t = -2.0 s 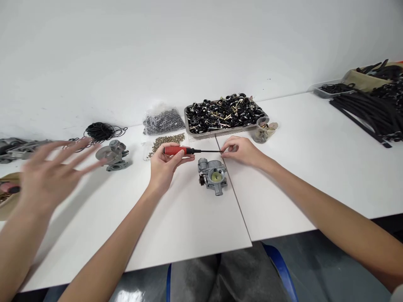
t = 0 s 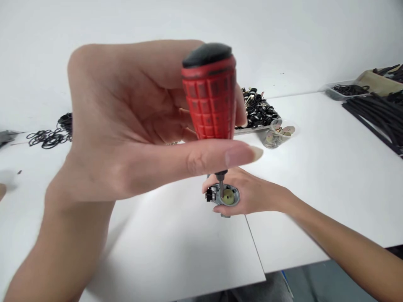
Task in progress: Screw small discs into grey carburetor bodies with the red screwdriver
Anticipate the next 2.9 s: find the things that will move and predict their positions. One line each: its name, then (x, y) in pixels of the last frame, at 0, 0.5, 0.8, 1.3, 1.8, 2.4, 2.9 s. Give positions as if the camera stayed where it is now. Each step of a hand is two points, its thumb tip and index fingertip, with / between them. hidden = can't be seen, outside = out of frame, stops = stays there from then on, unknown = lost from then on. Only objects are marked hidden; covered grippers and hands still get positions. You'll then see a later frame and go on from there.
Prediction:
red-handled screwdriver: hidden (228, 127) (228, 126) (229, 129) (262, 139) hidden hidden

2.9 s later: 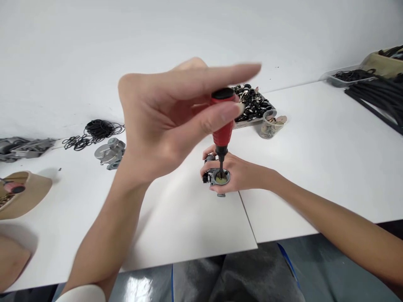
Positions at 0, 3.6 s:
left hand: (236, 116)/(273, 64) (220, 112)/(253, 74)
right hand: (213, 187)/(203, 178) (216, 173)/(207, 161)

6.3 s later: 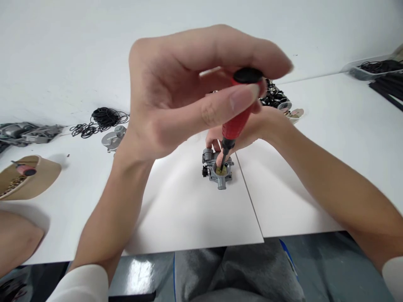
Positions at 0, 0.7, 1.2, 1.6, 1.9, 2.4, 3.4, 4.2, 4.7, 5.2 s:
red-handled screwdriver: (236, 122) (226, 115) (228, 114) (224, 120) (225, 116) (233, 124) (236, 118) (233, 117) (227, 115) (228, 120)

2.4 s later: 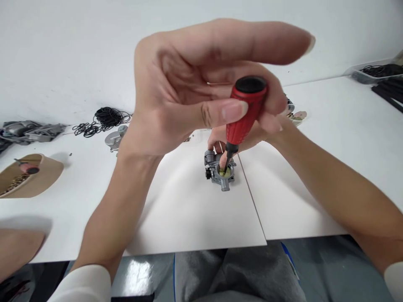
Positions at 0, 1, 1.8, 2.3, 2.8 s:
red-handled screwdriver: (240, 123) (242, 118) (238, 116) (232, 114) (233, 120)

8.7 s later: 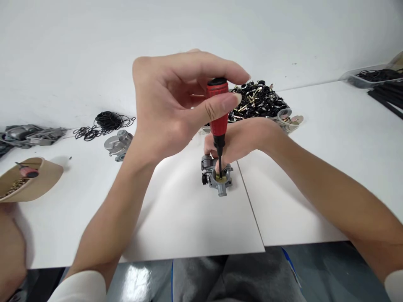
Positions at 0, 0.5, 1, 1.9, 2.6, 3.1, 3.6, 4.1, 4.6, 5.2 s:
red-handled screwdriver: (219, 123) (221, 127) (232, 126) (218, 128) (174, 104) (179, 110) (181, 108) (179, 108) (177, 101) (172, 137)
left hand: (239, 94)/(259, 74) (241, 123)/(265, 74) (264, 122)/(289, 71) (246, 117)/(239, 85) (181, 91)/(179, 85) (184, 97)/(183, 91) (184, 95)/(181, 89) (184, 95)/(181, 88) (182, 81)/(174, 78) (157, 121)/(154, 123)
right hand: (220, 170)/(213, 158) (218, 169)/(217, 160) (214, 171)/(214, 157) (218, 169)/(217, 162) (217, 172)/(217, 163) (216, 172)/(216, 163) (216, 172)/(220, 164) (216, 171)/(222, 163) (215, 172)/(216, 162) (218, 172)/(218, 163)

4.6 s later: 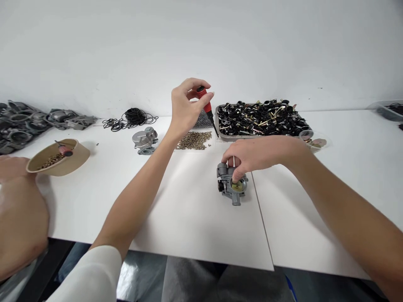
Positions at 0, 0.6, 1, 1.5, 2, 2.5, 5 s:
red-handled screwdriver: (208, 109) (195, 139) (199, 146) (200, 148) (204, 150) (203, 151) (222, 162)
grey carburetor body: (232, 184) (232, 184) (229, 185) (228, 187) (326, 178) outside hidden
left hand: (217, 92)/(210, 89) (185, 123)/(181, 125) (193, 132)/(189, 134) (193, 134)/(189, 135) (194, 136)/(191, 137) (194, 136)/(192, 137) (154, 137)/(153, 133)
right hand: (234, 179)/(234, 170) (240, 179)/(238, 171) (242, 191)/(238, 181) (247, 188)/(240, 184) unknown

